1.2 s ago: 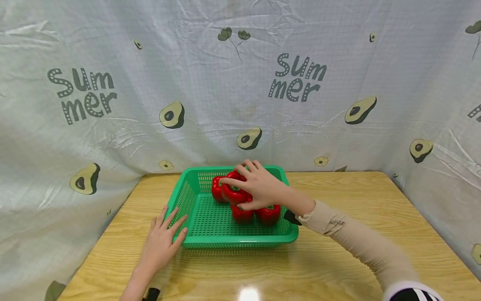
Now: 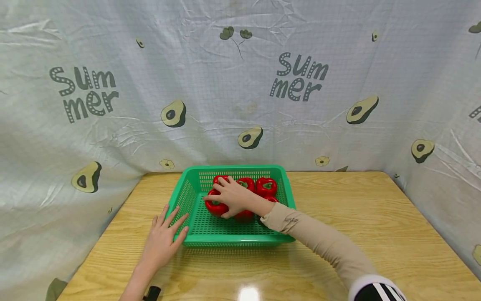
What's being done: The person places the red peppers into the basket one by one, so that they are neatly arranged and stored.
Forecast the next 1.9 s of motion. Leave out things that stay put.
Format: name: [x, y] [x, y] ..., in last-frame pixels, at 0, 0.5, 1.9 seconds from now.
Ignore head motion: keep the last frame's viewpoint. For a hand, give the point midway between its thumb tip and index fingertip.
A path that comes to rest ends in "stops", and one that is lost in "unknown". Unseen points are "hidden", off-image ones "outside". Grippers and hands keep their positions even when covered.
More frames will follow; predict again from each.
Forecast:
right hand: [209, 208] [210, 212] [220, 209]

